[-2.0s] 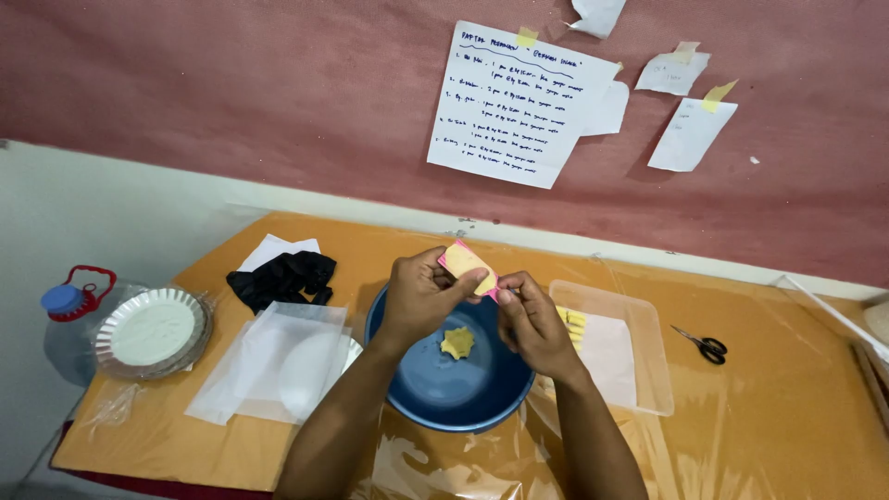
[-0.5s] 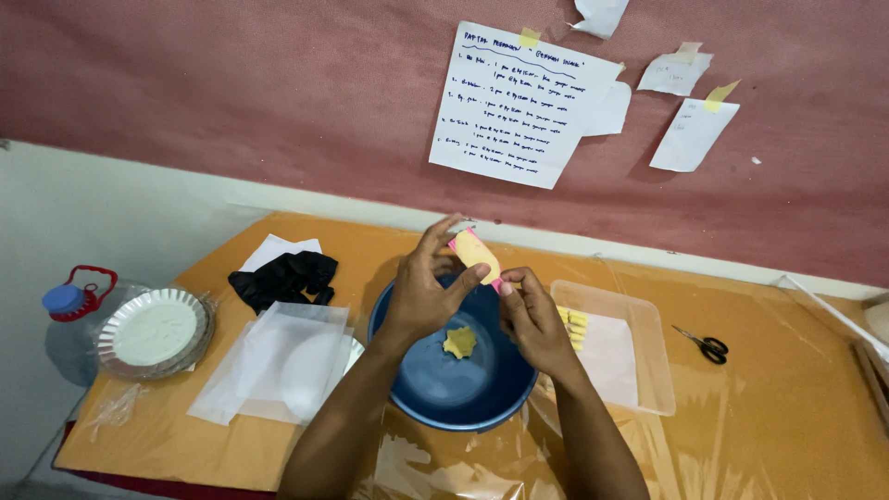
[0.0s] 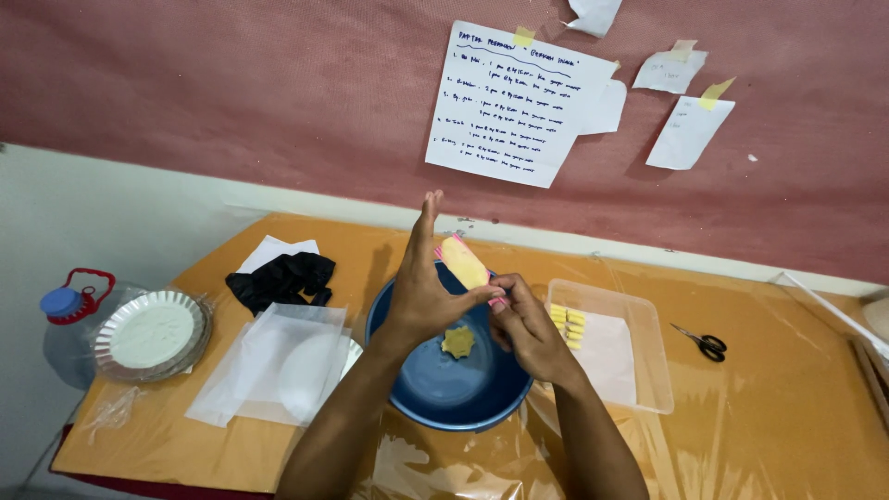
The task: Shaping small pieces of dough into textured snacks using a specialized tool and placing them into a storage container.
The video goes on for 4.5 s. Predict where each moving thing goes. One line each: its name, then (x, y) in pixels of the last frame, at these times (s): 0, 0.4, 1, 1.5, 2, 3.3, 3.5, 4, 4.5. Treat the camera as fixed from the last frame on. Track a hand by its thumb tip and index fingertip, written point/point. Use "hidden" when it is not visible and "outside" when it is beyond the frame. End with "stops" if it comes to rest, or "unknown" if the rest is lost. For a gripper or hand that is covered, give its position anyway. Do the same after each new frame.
pink ridged plastic paddle: (465, 265) (466, 268) (460, 269) (462, 268) (458, 273) (470, 304) (471, 305) (461, 300) (459, 297)
small yellow dough piece: (464, 262) (463, 265) (456, 262) (459, 264) (447, 259) (482, 305) (485, 307) (482, 296) (488, 295)
left hand: (500, 289)/(427, 194) (504, 302)/(436, 196) (487, 282)/(420, 190) (498, 293)/(434, 193) (468, 271)/(400, 182) (447, 309)/(455, 300) (449, 312)/(457, 303) (437, 302)/(443, 300) (435, 303)/(440, 307)
right hand: (499, 303)/(485, 295) (499, 303)/(485, 294) (499, 306)/(483, 297) (499, 305)/(484, 296) (497, 309)/(481, 299) (459, 325)/(491, 247) (461, 320)/(493, 247) (481, 308)/(500, 247) (494, 297)/(500, 293)

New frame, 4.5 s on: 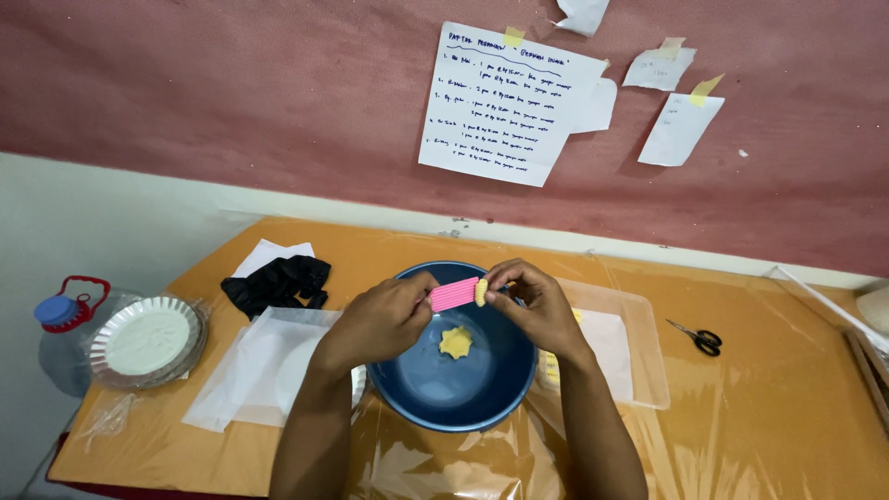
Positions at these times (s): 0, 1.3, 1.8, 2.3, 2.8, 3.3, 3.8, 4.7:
pink ridged plastic paddle: (451, 294) (445, 279) (444, 279) (449, 275) (474, 270) (470, 264) (429, 235) (435, 242)
small yellow dough piece: (481, 292) (566, 340) (567, 345) (574, 347) hidden hidden hidden hidden
yellow dough lump: (454, 342) (454, 342) (454, 342) (454, 342) (454, 342) (457, 344) (457, 312) (464, 278)
left hand: (427, 301)/(432, 305) (414, 290)/(429, 291) (414, 289)/(427, 290) (418, 291)/(430, 286) (468, 303)/(457, 295) (466, 305)/(453, 287) (451, 276)/(427, 273) (472, 297)/(466, 264)
right hand: (486, 294)/(492, 290) (575, 352)/(571, 341) (575, 355)/(570, 345) (588, 345)/(583, 333) (530, 344)/(528, 332) (472, 348)/(448, 333) (461, 323)/(460, 303) (481, 288)/(482, 267)

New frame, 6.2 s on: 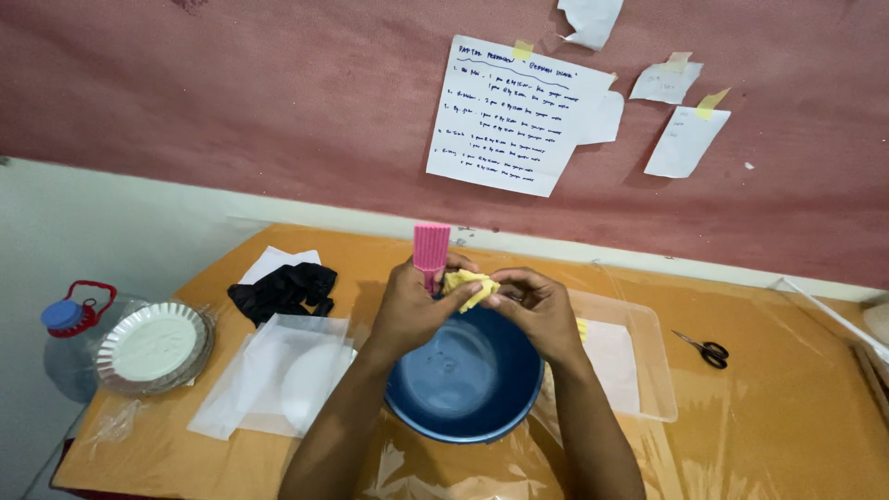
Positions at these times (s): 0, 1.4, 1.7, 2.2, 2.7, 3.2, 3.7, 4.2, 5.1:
pink ridged plastic paddle: (431, 250) (483, 287) (477, 299) (490, 307) (494, 294) (507, 304) stops
yellow dough lump: (468, 286) (460, 383) stops
small yellow dough piece: hidden (512, 293) (486, 303) (492, 308) (497, 295) (503, 308) (503, 312) (504, 314) (505, 307)
left hand: (481, 286)/(475, 263) (472, 317)/(464, 308) (469, 324)/(470, 313) (471, 329)/(479, 314) (478, 320)/(480, 314) (485, 325)/(489, 326) (485, 325)/(487, 328) (482, 326)/(494, 332) (473, 330)/(483, 319)
right hand: (487, 300)/(493, 275) (509, 302)/(522, 275) (484, 304)/(488, 296) (491, 315)/(498, 287) (505, 292)/(497, 287) (507, 289)/(498, 315) (507, 289)/(497, 318) (502, 295)/(495, 322) (506, 298)/(500, 325)

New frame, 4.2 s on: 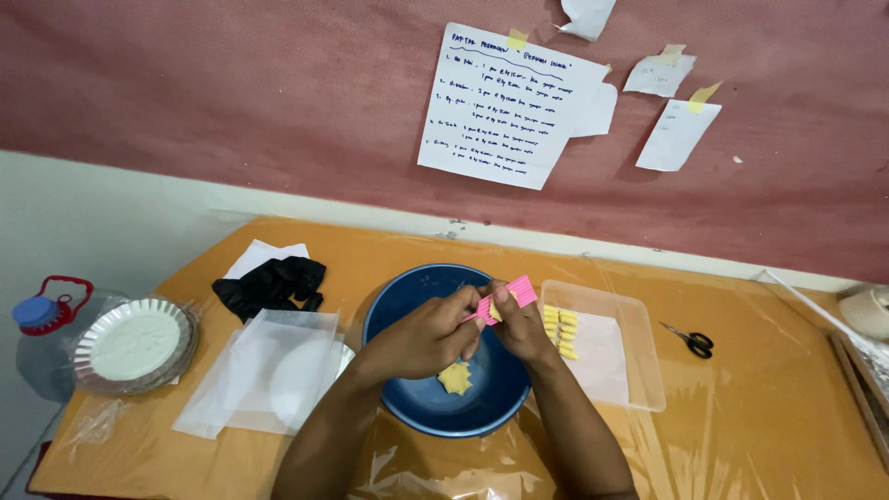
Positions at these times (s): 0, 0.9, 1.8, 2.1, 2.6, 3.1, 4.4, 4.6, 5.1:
pink ridged plastic paddle: (506, 300) (502, 298) (502, 293) (503, 291) (503, 291) (510, 300) (511, 292) (507, 286) (446, 241)
small yellow dough piece: (499, 307) (500, 299) (501, 293) (499, 293) (500, 293) (499, 312) (508, 295) (501, 291) (449, 245)
left hand: (478, 320)/(489, 326) (468, 323)/(478, 312) (467, 322)/(478, 309) (467, 321)/(479, 307) (472, 324)/(484, 309) (475, 326)/(485, 314) (478, 320)/(484, 309) (476, 316)/(483, 301) (473, 267)/(478, 247)
right hand: (496, 288)/(489, 315) (499, 291)/(494, 317) (489, 294)/(486, 316) (499, 290)/(491, 315) (486, 300)/(489, 322) (504, 288)/(498, 311) (493, 289)/(492, 314) (524, 290)/(496, 309) (489, 287)/(476, 284)

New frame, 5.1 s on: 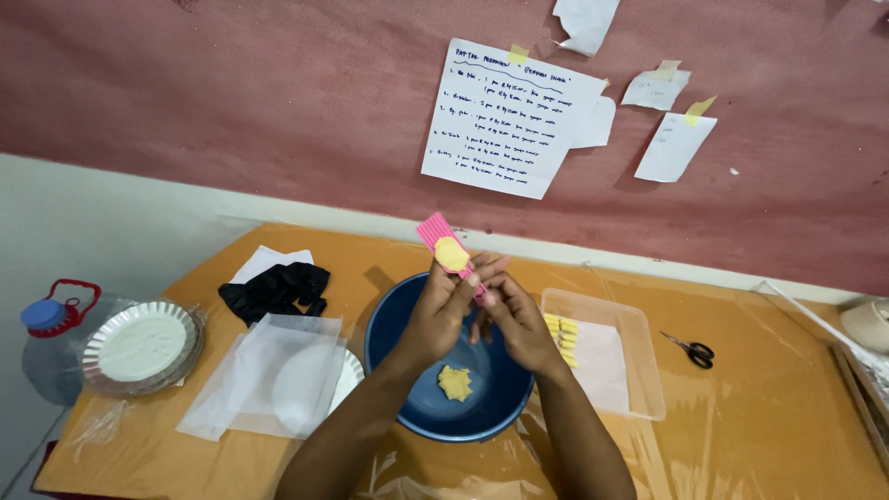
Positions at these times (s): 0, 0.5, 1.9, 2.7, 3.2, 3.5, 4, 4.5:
pink ridged plastic paddle: (447, 249) (448, 263) (447, 262) (442, 267) (437, 273) (445, 264) (439, 272) (438, 276)
small yellow dough piece: (450, 253) (452, 267) (451, 269) (447, 272) (438, 277) (448, 269) (443, 278) (442, 281)
left hand: (473, 274)/(478, 255) (479, 280)/(470, 256) (474, 286)/(459, 262) (472, 280)/(464, 256) (466, 280)/(460, 264) (463, 277)/(449, 246) (459, 274)/(443, 265) (453, 282)/(442, 255)
right hand: (489, 295)/(476, 292) (479, 302)/(476, 307) (476, 305)/(473, 309) (474, 307)/(471, 311) (467, 311)/(463, 313) (475, 305)/(471, 309) (465, 309)/(461, 313) (462, 312)/(459, 314)

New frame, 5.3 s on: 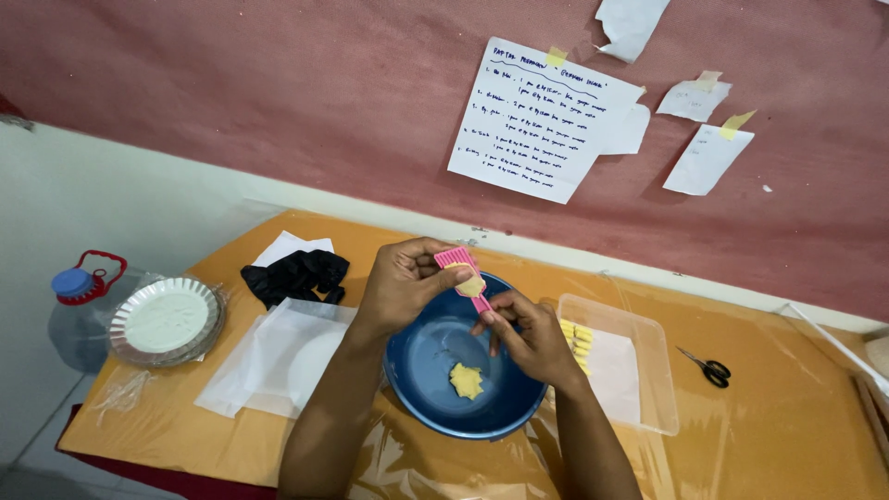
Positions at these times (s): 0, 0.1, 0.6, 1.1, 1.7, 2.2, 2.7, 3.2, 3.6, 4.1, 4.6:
pink ridged plastic paddle: (463, 275) (461, 275) (457, 275) (455, 273) (479, 262) (480, 263) (479, 265) (475, 262) (480, 266) (482, 270) (474, 276)
small yellow dough piece: (467, 281) (465, 279) (461, 279) (457, 277) (481, 262) (482, 264) (480, 267) (478, 263) (481, 268) (484, 272) (476, 277)
left hand: (474, 273)/(467, 252) (474, 272)/(467, 255) (470, 276)/(464, 253) (461, 258)/(455, 243) (468, 277)/(479, 239) (475, 264)/(481, 245) (476, 266)/(481, 246) (470, 261)/(477, 242) (478, 274)/(496, 258) (479, 281)/(499, 267) (482, 280)/(482, 295)
right hand: (486, 313)/(480, 315) (486, 313)/(481, 315) (483, 318)/(478, 318) (483, 317)/(476, 317) (499, 309)/(493, 311) (501, 304)/(503, 262) (501, 304)/(497, 271) (502, 308)/(488, 297) (495, 315)/(486, 316) (495, 317)/(485, 314) (493, 325)/(485, 324)

